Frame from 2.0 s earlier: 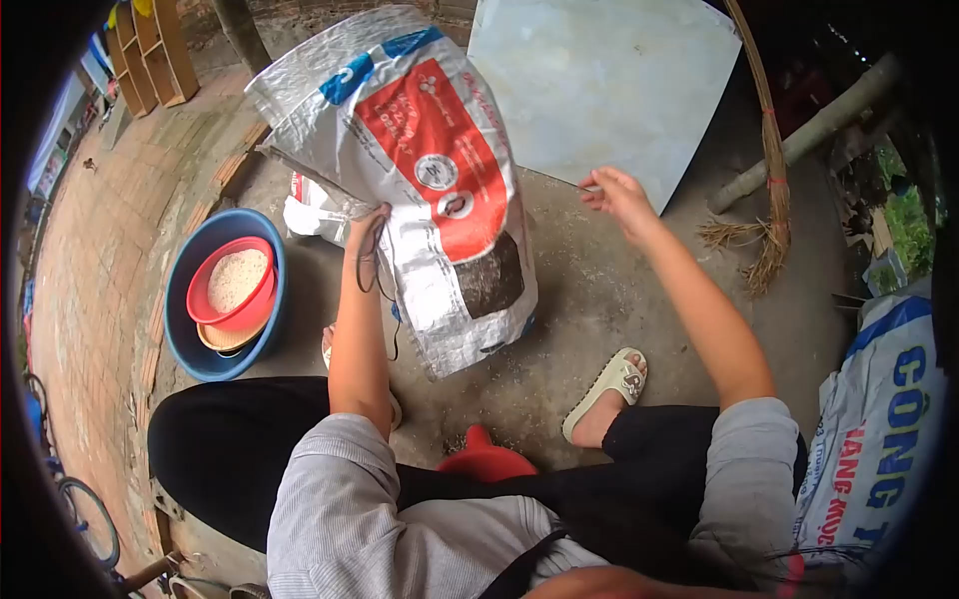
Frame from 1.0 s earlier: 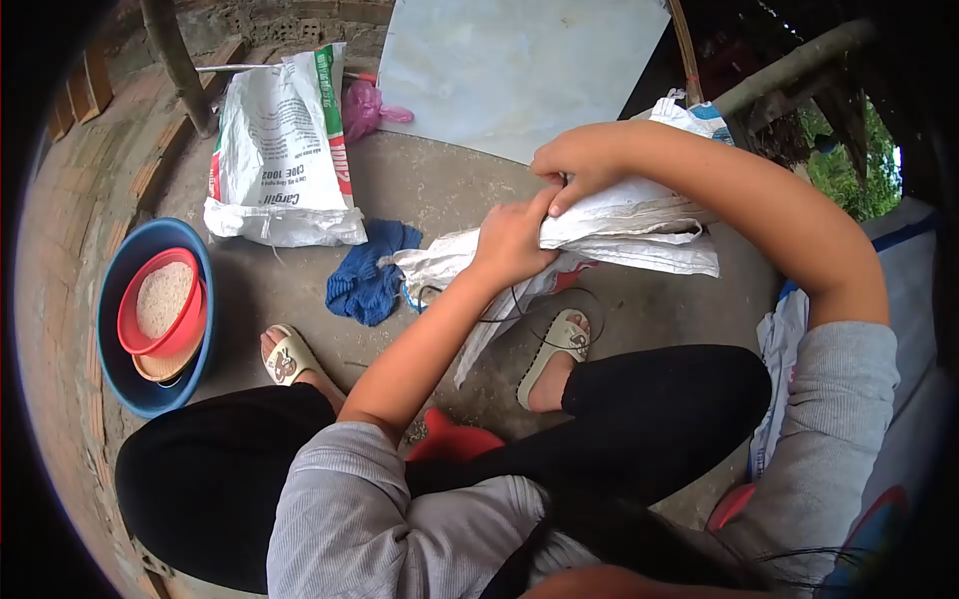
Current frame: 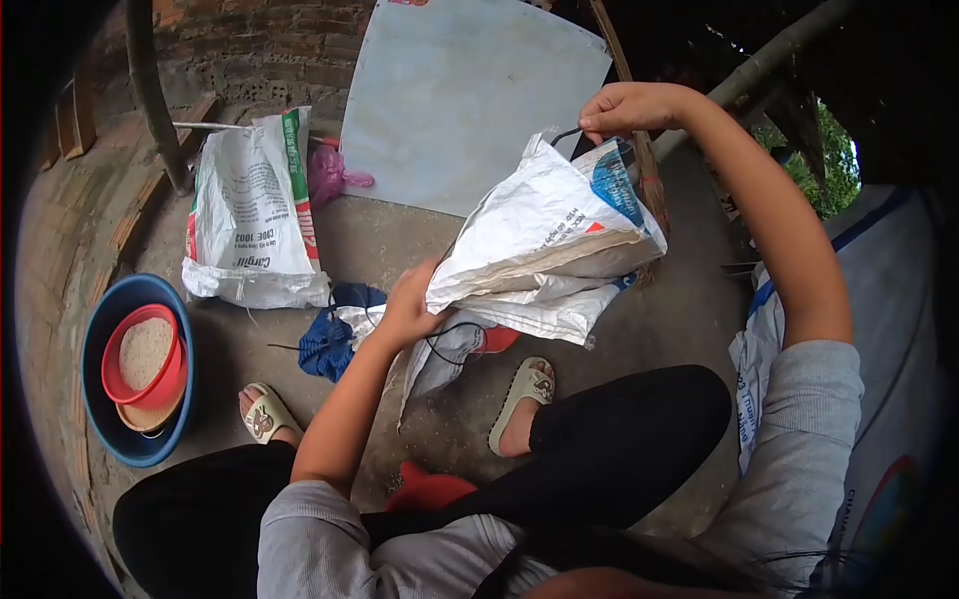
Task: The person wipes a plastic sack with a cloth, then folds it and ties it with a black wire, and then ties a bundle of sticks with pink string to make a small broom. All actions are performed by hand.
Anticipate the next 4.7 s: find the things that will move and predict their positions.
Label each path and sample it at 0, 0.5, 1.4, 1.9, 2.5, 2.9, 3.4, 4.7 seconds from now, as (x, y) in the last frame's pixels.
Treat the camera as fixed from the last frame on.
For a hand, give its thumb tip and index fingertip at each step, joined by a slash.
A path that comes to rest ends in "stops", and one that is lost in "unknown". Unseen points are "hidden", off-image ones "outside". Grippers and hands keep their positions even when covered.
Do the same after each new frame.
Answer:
folded white sack with red and blue print: (502, 270) (484, 259) (386, 237) (424, 303) (428, 293) (435, 297) (437, 306) (445, 306)
black wire: (457, 329) (415, 333) (368, 260) (409, 297) (397, 303) (380, 262) (465, 216) (440, 227)
left hand: (454, 305)/(449, 262) (404, 299)/(400, 255) (345, 234)/(332, 221) (392, 284)/(373, 292) (383, 326)/(378, 309) (390, 285)/(380, 291) (479, 253)/(471, 243) (442, 234)/(442, 237)
right hand: (583, 131)/(608, 145) (572, 120)/(595, 137) (456, 273)/(465, 274) (428, 281)/(435, 283) (438, 291)/(440, 288) (442, 291)/(444, 290) (450, 291)/(447, 286) (446, 258)/(448, 254)

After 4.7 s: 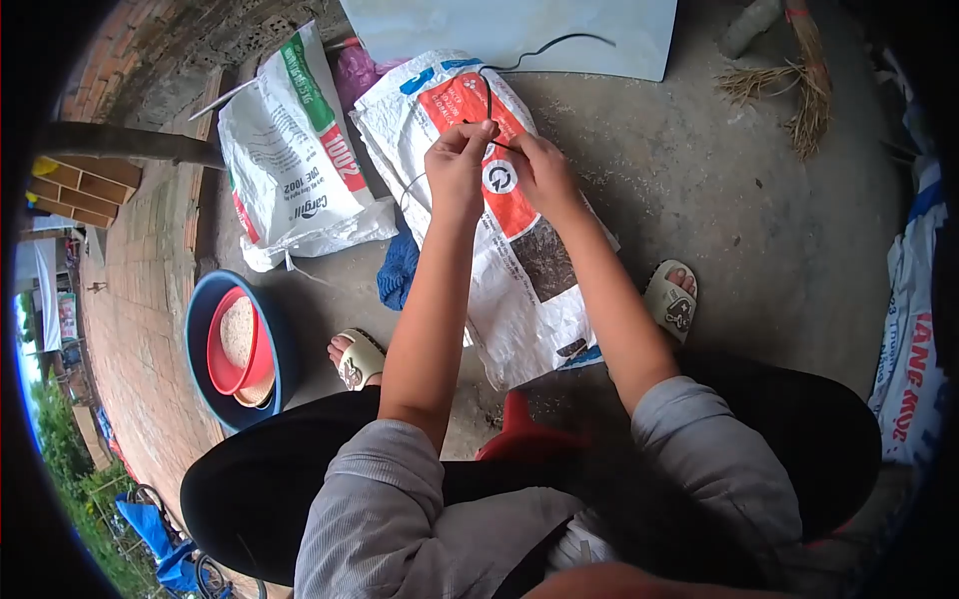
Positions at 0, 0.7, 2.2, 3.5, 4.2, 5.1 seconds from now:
black wire: (489, 112) (508, 117) (589, 133) (468, 171) (451, 159) (430, 189)
left hand: (489, 126)/(493, 129) (500, 150)/(507, 143) (572, 197)/(581, 202) (510, 176)/(507, 174) (439, 185)/(448, 192) (363, 171)/(384, 183)
right hand: (515, 153)/(516, 146) (510, 137)/(514, 122) (677, 97)/(652, 115) (539, 117)/(489, 106) (461, 203)/(468, 148) (444, 248)/(472, 236)

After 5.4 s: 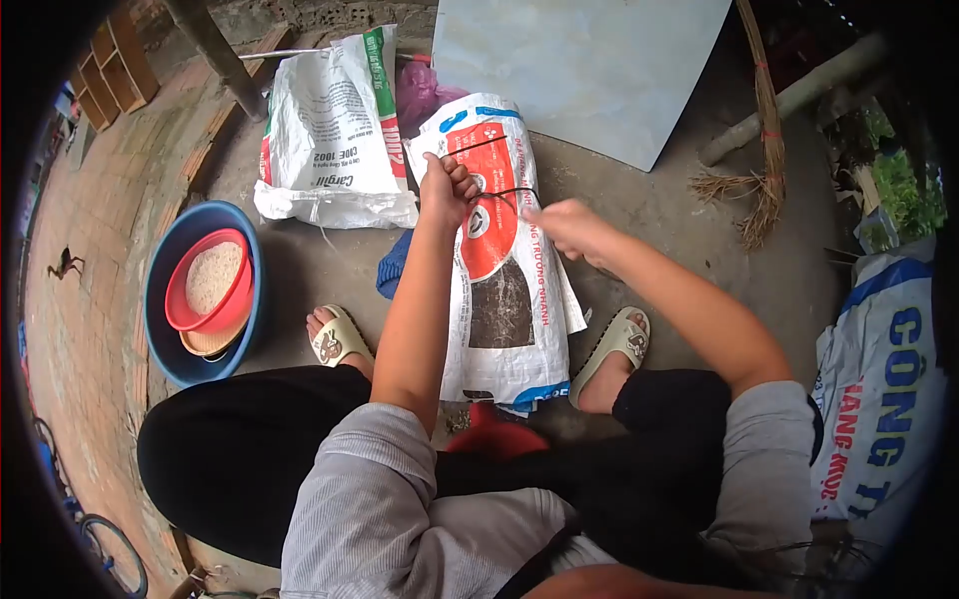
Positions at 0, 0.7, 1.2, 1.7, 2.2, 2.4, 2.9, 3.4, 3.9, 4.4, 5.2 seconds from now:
black wire: (505, 192) (502, 223) (564, 198) (567, 199) (570, 196) (598, 191) (517, 194) (508, 197) (505, 202) (508, 220) (512, 225)
left hand: (428, 155)/(444, 173) (407, 207)/(418, 217) (553, 203)/(561, 219) (537, 183)/(540, 207) (566, 212)/(563, 207) (565, 206)/(558, 200) (504, 170)/(500, 175) (491, 179)/(485, 183) (487, 168)/(500, 172) (442, 175)/(452, 178) (431, 208)/(431, 211)
right hand: (528, 215)/(553, 233) (599, 226)/(611, 234) (622, 170)/(622, 185) (595, 170)/(599, 182) (576, 172)/(584, 178) (542, 180)/(549, 179) (510, 223)/(512, 216) (509, 217)/(516, 205) (512, 209)/(506, 222) (555, 239)/(561, 247) (588, 217)/(590, 213)

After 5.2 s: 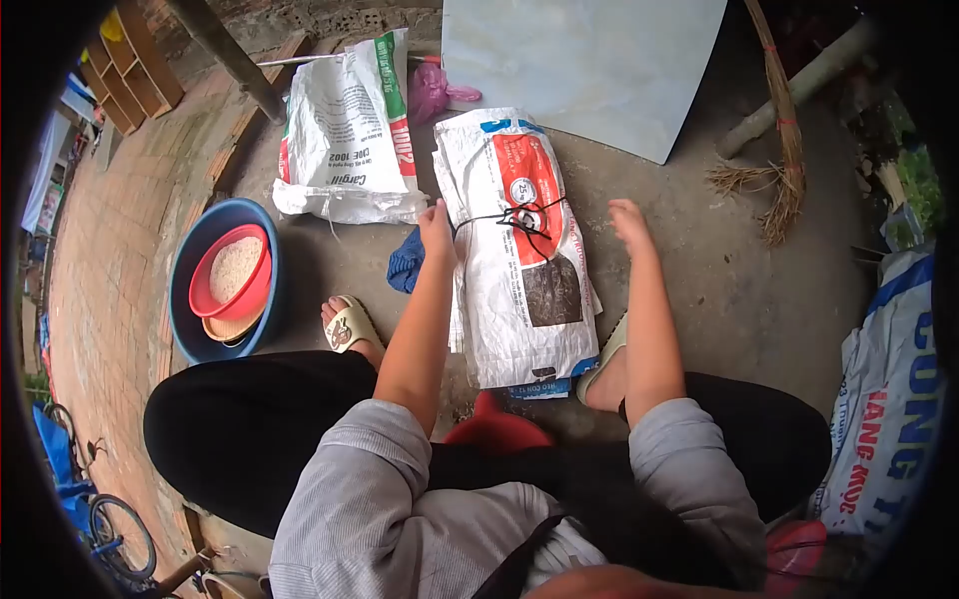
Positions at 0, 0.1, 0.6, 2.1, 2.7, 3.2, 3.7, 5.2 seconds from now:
folded white sack with red and blue print: (517, 252) (520, 249) (544, 183) (576, 129) (524, 96) (580, 21) (657, 98) (887, 200)
black wire: (518, 217) (518, 217) (545, 122) (596, 73) (572, 114) (671, 16) (711, 41) hidden
left hand: (440, 202)/(441, 205) (468, 215)/(464, 220) (486, 130)/(485, 128) (536, 67)/(524, 85) (487, 79)/(466, 81) outside (566, 8)/(547, 7) unknown
right hand: (596, 208)/(600, 205) (578, 215)/(568, 224) (577, 145)/(572, 139) (628, 82)/(628, 86) (620, 95)/(628, 93) (736, 8)/(739, 24) (780, 1)/(788, 3) unknown

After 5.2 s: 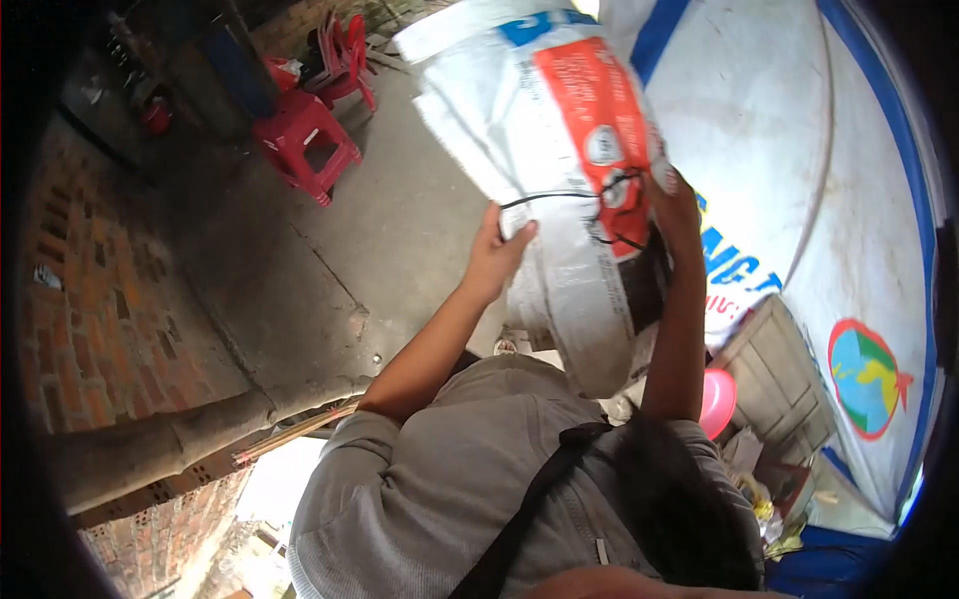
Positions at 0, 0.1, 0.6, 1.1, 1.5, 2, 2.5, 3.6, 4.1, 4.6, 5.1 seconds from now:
folded white sack with red and blue print: (569, 187) (520, 180) (446, 197) (487, 143) (483, 164) (483, 164) (483, 164) (483, 164) hidden hidden hidden
black wire: (614, 199) (557, 163) (474, 137) (490, 99) (502, 85) hidden hidden hidden hidden hidden hidden
left hand: (535, 233)/(526, 199) (494, 194)/(481, 174) (461, 153)/(444, 150) (473, 143)/(455, 155) (494, 107)/(477, 92) (522, 129)/(493, 93) (637, 231)/(610, 205) (761, 534)/(763, 566) (736, 592)/outside outside outside
right hand: (642, 176)/(641, 169) (582, 131)/(585, 125) (491, 93)/(499, 84) (516, 105)/(519, 93) (521, 129)/(518, 113) (546, 131)/(539, 89) (638, 226)/(606, 177) (764, 526)/(755, 561) (728, 598)/outside unknown

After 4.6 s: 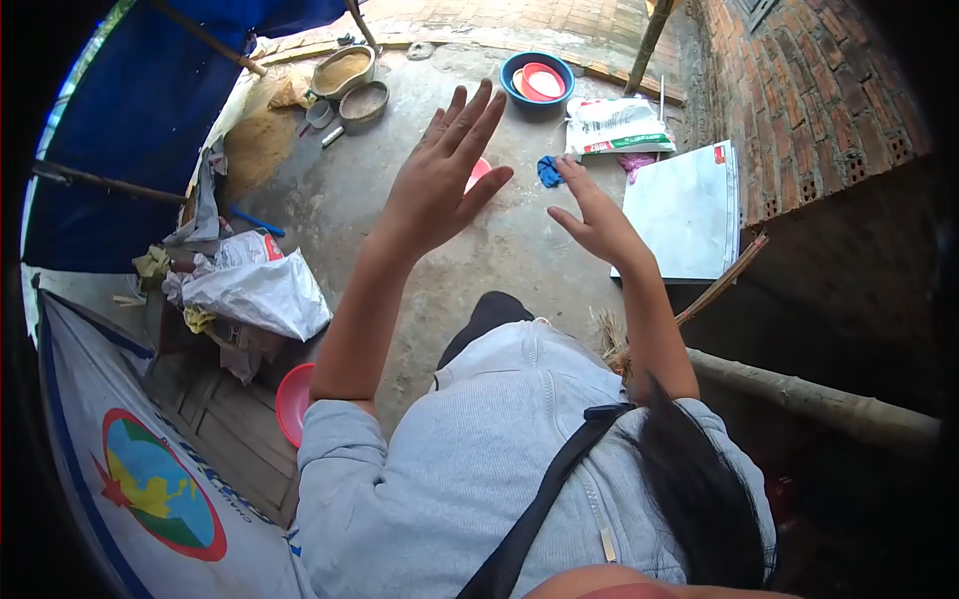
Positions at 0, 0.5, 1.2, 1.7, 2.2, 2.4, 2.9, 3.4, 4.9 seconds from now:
stick broom tied with pink string: (701, 302) (701, 302) (701, 302) (707, 293) (698, 263) (703, 221) (664, 95) (584, 19) (544, 22)
left hand: (513, 173)/(505, 97) (629, 134)/(636, 90) (745, 173)/(751, 149) (758, 183)/(760, 164) (737, 151)/(734, 135) (705, 117)/(698, 115) (594, 39)/(606, 61) outside outside

